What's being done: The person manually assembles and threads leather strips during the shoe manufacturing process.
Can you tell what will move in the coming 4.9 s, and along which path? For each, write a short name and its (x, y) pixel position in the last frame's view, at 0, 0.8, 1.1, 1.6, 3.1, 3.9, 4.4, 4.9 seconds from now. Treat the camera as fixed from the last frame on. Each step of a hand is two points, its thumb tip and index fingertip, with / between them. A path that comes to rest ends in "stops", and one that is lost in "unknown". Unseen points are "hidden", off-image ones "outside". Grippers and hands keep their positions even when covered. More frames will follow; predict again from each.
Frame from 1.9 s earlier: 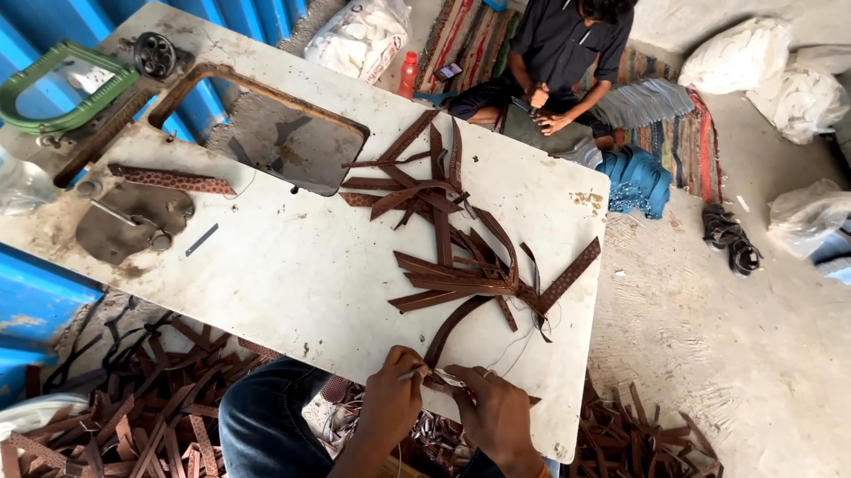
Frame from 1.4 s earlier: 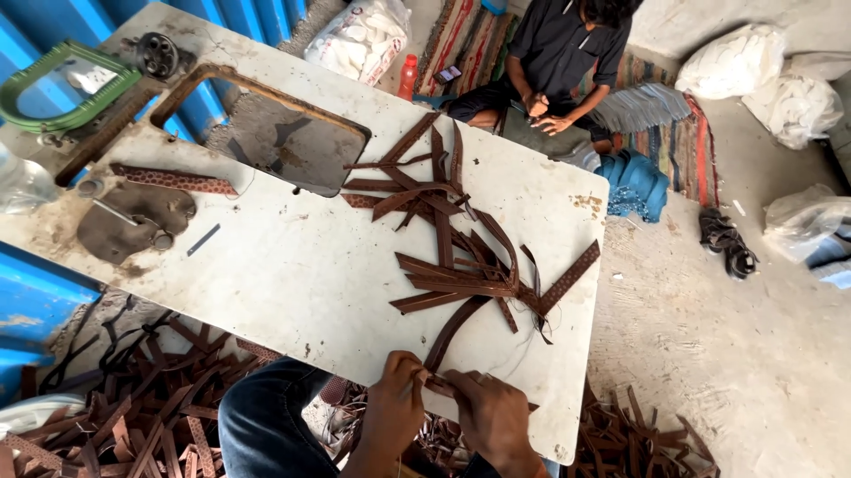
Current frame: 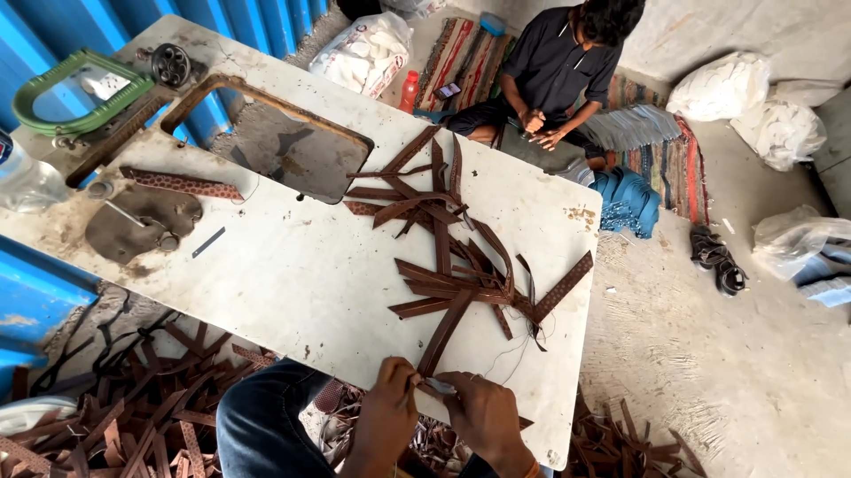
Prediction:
brown leather V-shaped sandal strap: (424, 374) (423, 374) (424, 376) (424, 376) (421, 375) (441, 401) hidden hidden
brown leather V-shaped sandal strap: (501, 293) (501, 293) (501, 293) (501, 293) (501, 293) (501, 293) (501, 293) (494, 320)
thin metal needle tool: hidden (413, 408) (412, 408) (412, 407) (390, 400) hidden hidden hidden
left hand: (414, 380)/(413, 379) (418, 411)/(411, 380) (416, 407)/(410, 381) (416, 404)/(411, 383) (401, 378)/(402, 378) (367, 399)/(368, 393) unknown
right hand: (446, 396)/(440, 377) (442, 385)/(437, 370) (449, 388)/(441, 370) (445, 387)/(438, 372) (436, 390)/(431, 373) (449, 419)/(456, 408) (374, 417)/(354, 398) (500, 339)/(503, 332)

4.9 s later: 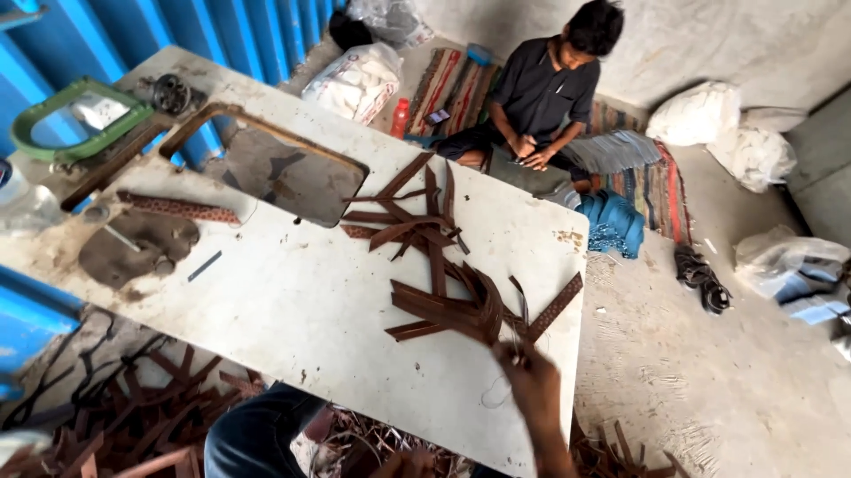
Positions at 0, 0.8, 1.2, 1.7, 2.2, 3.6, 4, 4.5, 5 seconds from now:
brown leather V-shaped sandal strap: (487, 332) (415, 379) (409, 378) (414, 377) (418, 377) (420, 381) (417, 383) stops
small thread snips: hidden (465, 397) (442, 397) (446, 402) (446, 403) (432, 396) (429, 396) hidden hidden
left hand: (404, 447)/(420, 442) (417, 387)/(406, 369) (415, 397)/(408, 381) (414, 391)/(413, 381) (414, 387)/(412, 386) (414, 394)/(413, 388) (405, 390)/(406, 386) (410, 391)/(410, 387) (408, 403)/(403, 390)
right hand: (493, 351)/(496, 344) (466, 397)/(458, 369) (426, 398)/(442, 394) (445, 403)/(448, 391) (435, 406)/(442, 378) (442, 403)/(431, 380) (439, 397)/(430, 386) (448, 407)/(430, 387) (440, 403)/(428, 387)

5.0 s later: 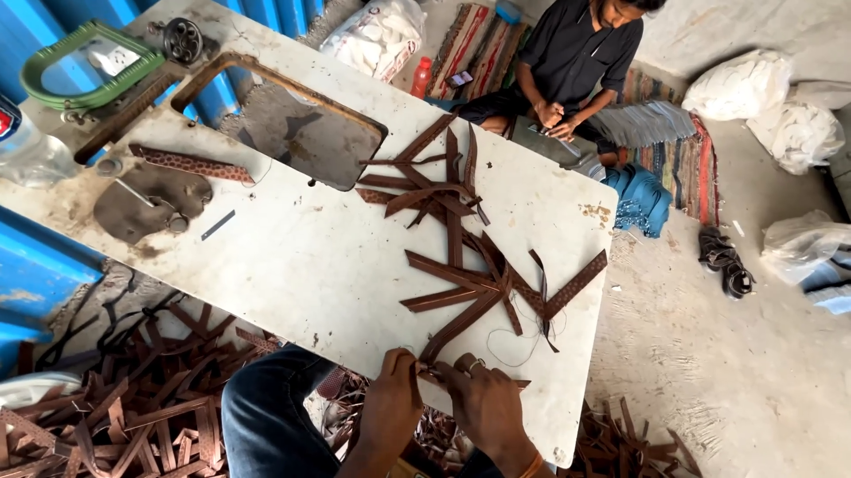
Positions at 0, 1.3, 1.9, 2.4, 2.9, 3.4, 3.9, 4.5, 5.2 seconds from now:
brown leather V-shaped sandal strap: (425, 361) (423, 359) (423, 358) (423, 360) (423, 361) (422, 359) (421, 358) (420, 359) (432, 385)
thin metal needle tool: hidden hidden (406, 361) (399, 361) (392, 360) (391, 359) (388, 355) (394, 366) hidden
left hand: (417, 379)/(413, 366) (412, 382)/(411, 368) (403, 359)/(405, 365) (407, 363)/(407, 366) (400, 357)/(405, 364) (401, 358)/(407, 367) (400, 357)/(405, 363) (405, 362)/(404, 371) (386, 380)/(391, 376)
right hand: (450, 382)/(439, 365) (445, 378)/(434, 361) (440, 378)/(439, 351) (436, 375)/(447, 365) (441, 374)/(441, 366) (430, 373)/(438, 367) (433, 374)/(438, 364) (429, 371)/(434, 359) (467, 405)/(464, 395)

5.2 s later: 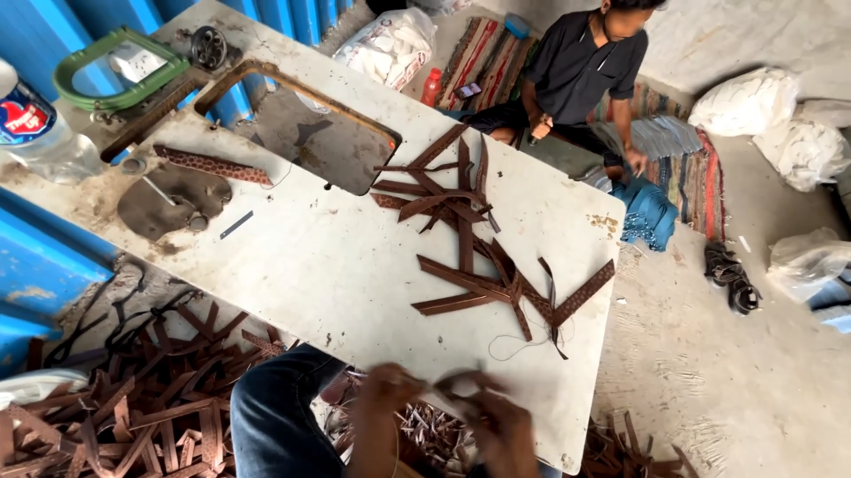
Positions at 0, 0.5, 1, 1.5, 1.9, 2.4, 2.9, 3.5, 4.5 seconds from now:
brown leather V-shaped sandal strap: (503, 293) (503, 293) (484, 326) (432, 375) (366, 355) (426, 364) (430, 365) stops
brown leather V-shaped sandal strap: (512, 291) (512, 291) (493, 316) (459, 368) (451, 348) (509, 299) stops
small thread snips: hidden hidden (513, 349) (503, 366) (494, 382) (480, 404) (476, 398) (477, 373) (465, 391)
right hand: (474, 411)/(471, 401) (382, 446)/(374, 428) (490, 359)/(489, 357) (484, 404)/(495, 370) (454, 388)/(448, 362) (477, 397)/(476, 378) (477, 410)/(476, 386) (483, 378)/(481, 349) (461, 392)/(463, 372)

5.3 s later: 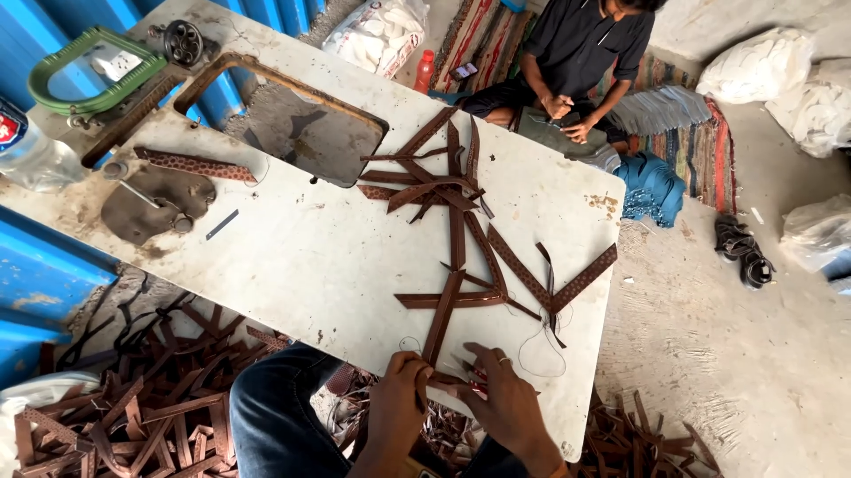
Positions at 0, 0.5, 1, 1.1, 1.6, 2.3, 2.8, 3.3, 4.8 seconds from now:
small thread snips: (475, 377) (447, 380) (437, 374) (439, 376) (438, 377) (434, 379) (434, 380) hidden (471, 374)
thin metal needle tool: hidden hidden hidden (407, 391) (410, 396) hidden hidden hidden (411, 354)
left hand: (426, 370)/(424, 371) (429, 372)/(422, 375) (423, 371)/(417, 374) (418, 370)/(416, 373) (417, 376)/(418, 374) (417, 375)/(416, 374) (419, 378)/(418, 379) (424, 379)/(419, 379) (425, 353)/(418, 358)
right hand: (458, 383)/(468, 352) (458, 385)/(456, 373) (452, 381)/(446, 370) (448, 382)/(447, 373) (446, 383)/(446, 372) (447, 384)/(444, 373) (446, 386)/(444, 374) (448, 384)/(442, 370) (483, 387)/(482, 370)

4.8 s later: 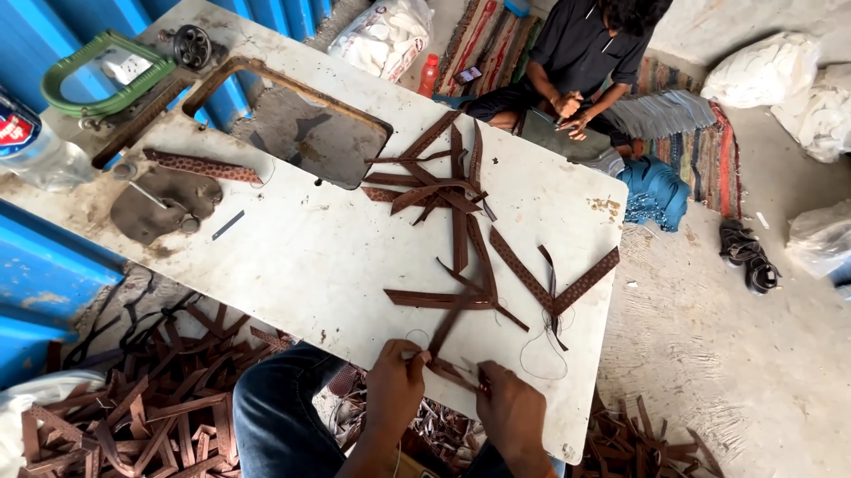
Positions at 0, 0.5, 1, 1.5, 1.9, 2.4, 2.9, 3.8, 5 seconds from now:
small thread snips: (471, 374) (453, 367) (452, 364) (453, 366) (452, 367) (451, 373) (456, 377) (453, 377) (446, 367)
left hand: (424, 353)/(417, 358) (431, 358)/(425, 361) (431, 371)/(424, 367) (434, 360)/(427, 365) (431, 362)/(425, 364) (430, 364)/(427, 363) (433, 376)/(436, 356) (428, 367)/(428, 357) (418, 350)/(422, 352)
right hand: (483, 387)/(481, 370) (454, 378)/(461, 362) (452, 371)/(457, 358) (454, 374)/(459, 363) (456, 375)/(456, 366) (450, 379)/(455, 368) (451, 385)/(456, 368) (455, 383)/(459, 373) (447, 376)/(451, 367)

